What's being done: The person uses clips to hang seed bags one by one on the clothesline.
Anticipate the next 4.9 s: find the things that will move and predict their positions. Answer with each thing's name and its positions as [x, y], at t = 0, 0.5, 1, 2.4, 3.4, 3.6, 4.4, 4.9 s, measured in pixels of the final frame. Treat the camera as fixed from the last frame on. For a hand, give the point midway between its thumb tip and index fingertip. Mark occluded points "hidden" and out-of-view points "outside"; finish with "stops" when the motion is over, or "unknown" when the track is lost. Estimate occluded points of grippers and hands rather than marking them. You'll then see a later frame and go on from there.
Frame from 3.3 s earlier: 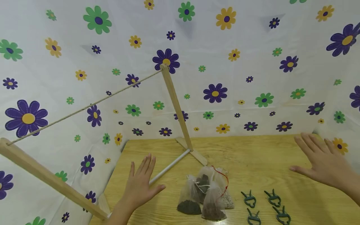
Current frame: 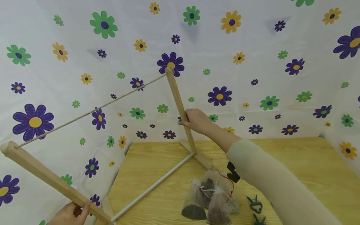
wooden clothesline rack: [125, 146] [124, 145] [131, 133] [209, 108] [242, 114] [241, 116] stops
right hand: [177, 122] [179, 121] [188, 114] [263, 112] [292, 122] [292, 123] [288, 132] [276, 150]

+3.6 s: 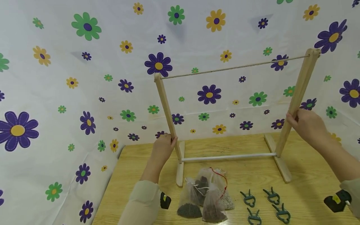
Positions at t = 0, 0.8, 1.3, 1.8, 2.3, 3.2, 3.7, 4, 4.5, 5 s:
mesh bag of reddish-brown seeds: [213, 207] [213, 207] [213, 207] [213, 207] [213, 207] [215, 213] [220, 212] [223, 204] [230, 181] [237, 161]
dark green plastic clip: [249, 199] [249, 199] [249, 199] [249, 199] [249, 199] [249, 198] [245, 181] [241, 168] [247, 149] [256, 120]
left hand: [170, 138] [175, 149] [191, 168] [201, 187] [203, 198] [203, 203] [205, 199] [210, 192] [216, 173] [226, 153]
right hand: [278, 118] [276, 127] [265, 145] [248, 163] [239, 179] [232, 187] [229, 178] [229, 168] [233, 149] [240, 124]

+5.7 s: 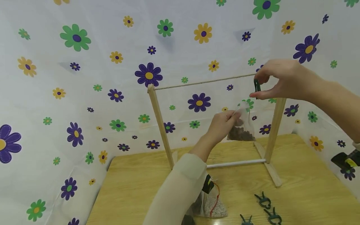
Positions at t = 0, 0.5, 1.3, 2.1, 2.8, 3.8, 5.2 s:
mesh bag of reddish-brown seeds: [241, 127] [250, 114] [251, 104] [255, 104] [251, 104] stops
mesh bag of dark green seeds: [189, 220] [189, 220] [189, 220] [189, 220] [189, 220] [189, 220] [185, 212]
dark green plastic clip: [257, 86] [252, 70] [248, 76] [256, 77] [256, 83] stops
left hand: [232, 116] [239, 104] [240, 90] [244, 90] [233, 106] [205, 156] [176, 195]
right hand: [245, 92] [243, 65] [240, 69] [247, 72] [260, 76] [264, 135] [244, 205]

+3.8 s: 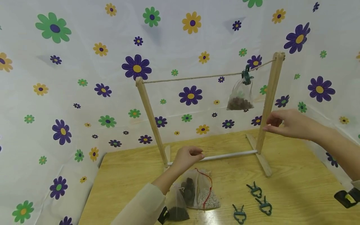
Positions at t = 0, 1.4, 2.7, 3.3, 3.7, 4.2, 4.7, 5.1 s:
mesh bag of dark green seeds: [177, 206] [177, 206] [178, 209] [180, 208] [182, 199] [186, 186] [187, 175] [191, 158]
dark green plastic clip: [240, 214] [240, 214] [240, 213] [231, 187] [231, 183] [232, 174] [231, 161] [233, 146]
left hand: [197, 150] [169, 190] [173, 198] [174, 197] [177, 190] [181, 179] [183, 168] [186, 152]
right hand: [254, 128] [235, 196] [226, 199] [219, 187] [221, 181] [220, 171] [219, 159] [222, 145]

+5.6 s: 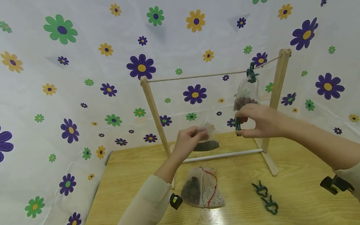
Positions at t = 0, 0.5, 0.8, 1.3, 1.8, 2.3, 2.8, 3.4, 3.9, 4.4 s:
mesh bag of dark green seeds: [206, 139] [216, 121] [218, 115] [221, 107] [223, 101] stops
dark green plastic clip: [238, 125] [235, 103] [232, 94] [223, 72] [219, 73] [223, 77] [224, 75] [225, 80] stops
left hand: [200, 131] [209, 113] [211, 106] [214, 98] [215, 90] [214, 89] [213, 88] [212, 105] [203, 124] [203, 148]
right hand: [227, 124] [226, 103] [225, 94] [219, 69] [213, 70] [216, 73] [215, 74] [216, 82] [221, 100] [228, 130]

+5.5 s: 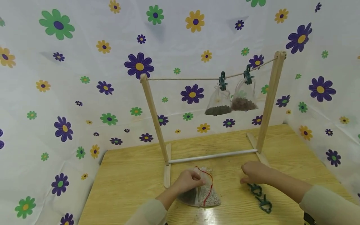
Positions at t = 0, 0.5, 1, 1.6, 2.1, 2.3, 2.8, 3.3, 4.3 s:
mesh bag of pale seeds: [209, 193] [208, 192] [209, 192] [211, 188] [212, 177] [211, 170] [204, 155] [197, 134] [198, 104]
dark green plastic clip: [255, 189] [255, 190] [254, 184] [253, 177] [247, 160] [244, 154] [234, 141] [224, 122] [198, 72]
left hand: [196, 176] [196, 180] [197, 179] [204, 178] [206, 164] [204, 159] [197, 144] [189, 123] [188, 92]
right hand: [234, 175] [239, 180] unknown

